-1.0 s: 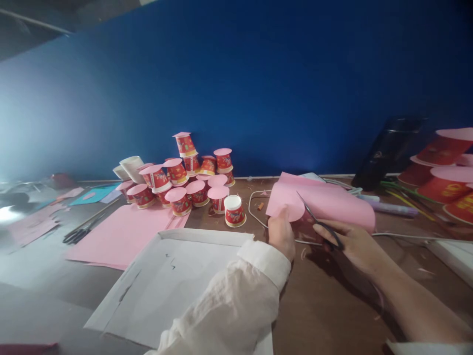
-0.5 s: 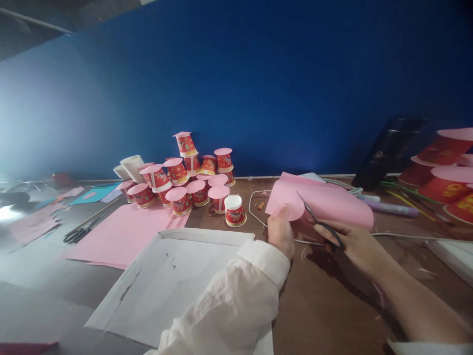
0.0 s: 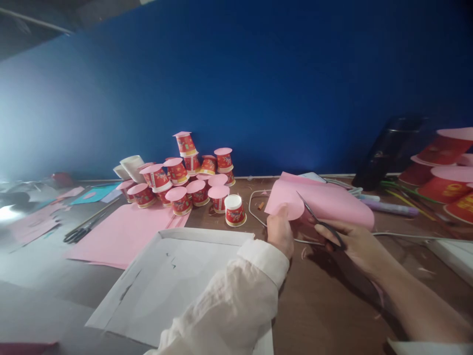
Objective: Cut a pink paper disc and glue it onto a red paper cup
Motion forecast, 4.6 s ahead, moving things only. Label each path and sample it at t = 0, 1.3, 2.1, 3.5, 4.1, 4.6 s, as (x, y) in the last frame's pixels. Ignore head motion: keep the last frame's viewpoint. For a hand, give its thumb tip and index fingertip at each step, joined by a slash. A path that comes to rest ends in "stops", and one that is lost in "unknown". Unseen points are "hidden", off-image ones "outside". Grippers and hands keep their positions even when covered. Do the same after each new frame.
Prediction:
left hand: (285, 204)/(291, 205) (283, 203)/(287, 204) (292, 204)/(293, 205) (296, 198)/(293, 198) (297, 192)/(295, 191) (293, 197)/(295, 200)
right hand: (314, 224)/(311, 233) (311, 227)/(314, 239) (310, 224)/(320, 241) (313, 227)/(308, 221) (317, 228)/(309, 215) (315, 222)/(307, 217)

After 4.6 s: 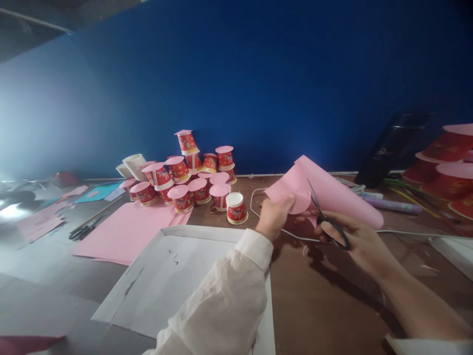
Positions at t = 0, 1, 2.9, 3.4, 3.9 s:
right hand: (317, 220)/(308, 215) (315, 220)/(310, 219) (316, 223)/(319, 233) (317, 224)/(320, 232) (319, 222)/(316, 228)

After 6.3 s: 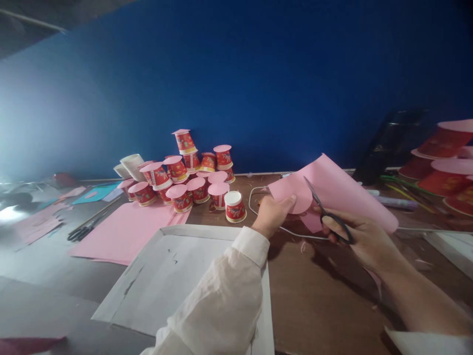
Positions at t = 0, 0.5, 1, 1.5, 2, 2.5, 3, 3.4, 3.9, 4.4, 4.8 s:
pink paper sheet: (332, 190) (332, 191) (332, 191) (351, 191) (374, 192) (376, 188) (368, 186) (367, 186) (367, 187) (367, 191) (367, 192)
right hand: (319, 216)/(323, 228) (320, 214)/(316, 219) (321, 215)/(318, 223) (321, 216)/(312, 209) stops

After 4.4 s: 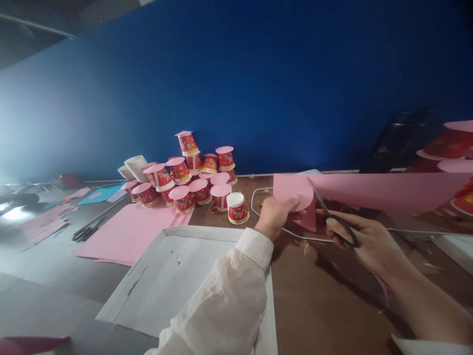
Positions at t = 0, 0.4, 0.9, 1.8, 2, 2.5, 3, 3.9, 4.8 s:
pink paper sheet: (372, 192) (372, 193) (374, 197) (375, 203) (375, 207) (375, 210) (376, 212) (372, 213) (371, 215)
right hand: (322, 218)/(316, 214) (321, 220)/(315, 213) (323, 217)/(316, 213) (322, 217)/(316, 215) (323, 218)/(316, 214) (325, 215)/(319, 212) (326, 217)/(319, 212) (323, 217)/(316, 212) (325, 216)/(327, 227)

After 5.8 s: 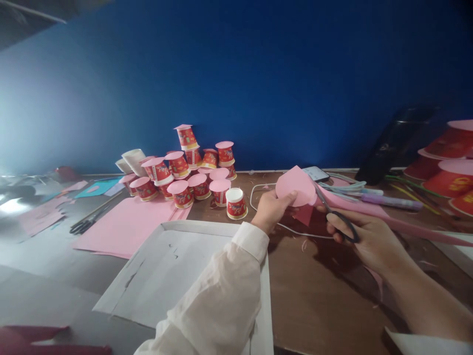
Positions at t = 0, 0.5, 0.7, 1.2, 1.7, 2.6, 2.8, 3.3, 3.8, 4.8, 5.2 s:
pink paper sheet: (370, 212) (368, 211) (368, 211) (369, 211) (369, 212) (363, 211) stops
right hand: (324, 211)/(319, 215) (323, 212)/(316, 213) (322, 212)/(319, 219) (322, 212)/(325, 226) (322, 212)/(327, 227) (318, 214)/(321, 226) (318, 216)/(322, 228) (319, 215)/(323, 229) (318, 216)/(326, 233) (317, 216)/(326, 233) (317, 217)/(318, 228)

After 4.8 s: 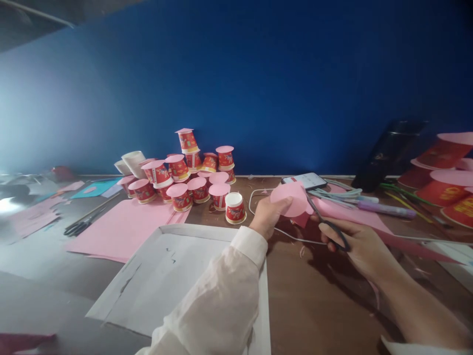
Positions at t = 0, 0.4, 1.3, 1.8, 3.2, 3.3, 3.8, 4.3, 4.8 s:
right hand: (315, 222)/(324, 239) (315, 223)/(316, 233) (316, 222)/(311, 219) (316, 222)/(311, 220) (316, 221)/(311, 222) (316, 222)/(311, 222) (315, 223)/(318, 232) (316, 221)/(311, 223) (317, 221)/(312, 222)

